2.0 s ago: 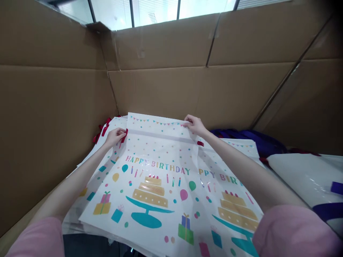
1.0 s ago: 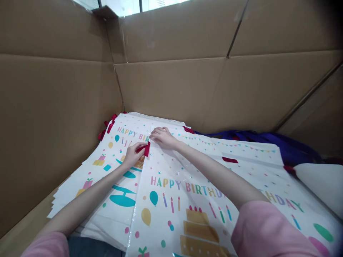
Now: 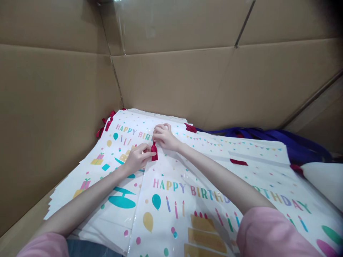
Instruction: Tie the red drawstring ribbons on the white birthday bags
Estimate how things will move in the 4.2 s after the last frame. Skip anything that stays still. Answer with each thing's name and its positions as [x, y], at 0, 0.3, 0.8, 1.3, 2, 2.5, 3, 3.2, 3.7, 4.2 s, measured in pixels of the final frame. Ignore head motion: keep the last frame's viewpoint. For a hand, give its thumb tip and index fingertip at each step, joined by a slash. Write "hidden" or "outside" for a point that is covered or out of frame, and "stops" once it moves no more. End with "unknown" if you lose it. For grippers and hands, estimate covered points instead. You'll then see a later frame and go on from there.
white birthday bag with red drawstring: [197, 210] [200, 211] [203, 212] [204, 213] [203, 212] [203, 213] stops
left hand: [150, 154]/[156, 156] [156, 156]/[161, 156] [158, 150]/[155, 147] [160, 155]/[154, 150] [152, 149]/[153, 148] [153, 147]/[153, 149] [154, 149]/[155, 150] [152, 152]/[153, 153] [152, 145]/[150, 150] [156, 144]/[155, 149]
right hand: [157, 139]/[154, 143] [164, 139]/[160, 143] [157, 140]/[158, 144] [157, 141]/[157, 143] [159, 152]/[157, 153] [154, 151]/[156, 153] [155, 152]/[156, 154] [155, 152]/[155, 154] [171, 152]/[171, 155] [213, 153]/[214, 157]

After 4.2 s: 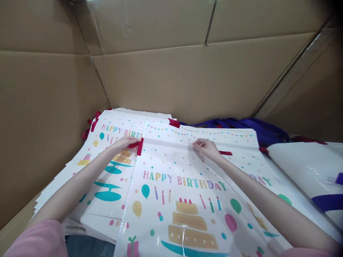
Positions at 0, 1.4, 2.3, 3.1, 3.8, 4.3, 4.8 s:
white birthday bag with red drawstring: [184, 198] [182, 199] [182, 200] [182, 200] [183, 200] [187, 209] [196, 210]
left hand: [140, 140]/[140, 145] [142, 141]/[139, 142] [142, 143]/[138, 142] [143, 144]/[138, 143] [144, 143]/[139, 142] [145, 140]/[139, 138] [154, 133]/[150, 131]
right hand: [193, 144]/[195, 147] [223, 148]/[225, 150] [224, 149]/[225, 147] [222, 149]/[224, 148] [235, 155]/[235, 154] [242, 208]/[231, 187] [253, 218]/[240, 194]

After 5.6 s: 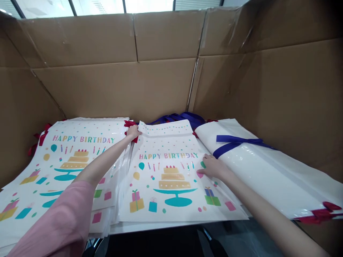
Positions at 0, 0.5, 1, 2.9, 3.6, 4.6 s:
white birthday bag with red drawstring: [170, 169] [175, 172] [158, 169] [176, 153] stops
white birthday bag with red drawstring: [79, 157] [79, 157] [79, 165] [149, 176] [147, 179] [147, 179]
left hand: [141, 133]/[140, 131] [104, 139]/[106, 134] [94, 172]/[100, 159] [68, 149]/[66, 140] [108, 142]/[109, 133] [107, 144]/[108, 146]
right hand: [199, 170]/[203, 163] [200, 171]/[200, 164] [133, 145]/[136, 145] [175, 152]/[176, 146] [117, 150]/[113, 142] unknown

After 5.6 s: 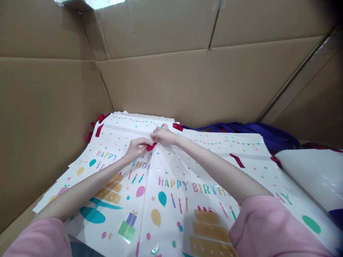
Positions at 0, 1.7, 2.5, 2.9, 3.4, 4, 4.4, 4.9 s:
left hand: [148, 146]/[152, 147] [156, 150]/[155, 151] [151, 148]/[154, 146] [150, 148]/[155, 146] [148, 141]/[147, 143] [147, 140]/[144, 145] [147, 139]/[144, 143] [147, 143]/[145, 143]

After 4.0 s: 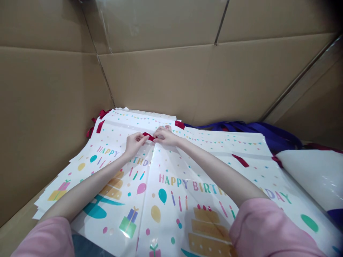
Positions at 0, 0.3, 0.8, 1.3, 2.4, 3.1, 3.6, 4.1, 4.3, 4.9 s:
right hand: [154, 140]/[156, 142] [154, 140]/[156, 142] [201, 140]/[199, 142] [239, 165]/[233, 163] [231, 155]/[233, 154] [232, 151]/[234, 152] [233, 157]/[231, 155] unknown

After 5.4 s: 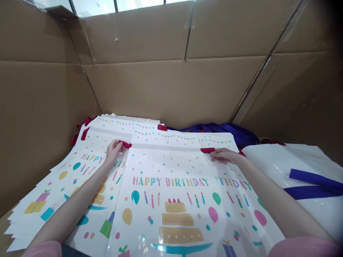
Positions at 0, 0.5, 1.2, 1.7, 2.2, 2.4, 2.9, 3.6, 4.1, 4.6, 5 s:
left hand: [125, 143]/[124, 144] [123, 144]/[123, 144] [134, 148]/[135, 148] [135, 148]/[136, 149] [135, 149]/[136, 149] [135, 149]/[136, 149] [131, 148]/[132, 150] [132, 147]/[132, 149] [128, 144]/[127, 146] [125, 144]/[124, 145] [125, 144]/[123, 146]
right hand: [208, 155]/[210, 155] [200, 150]/[200, 148] [206, 148]/[208, 154] [207, 154]/[207, 153] [207, 153]/[207, 153] [207, 153]/[207, 153] [206, 152]/[210, 151] [208, 153]/[211, 151] [206, 154]/[213, 151] [210, 156]/[216, 153] [209, 155]/[215, 153]

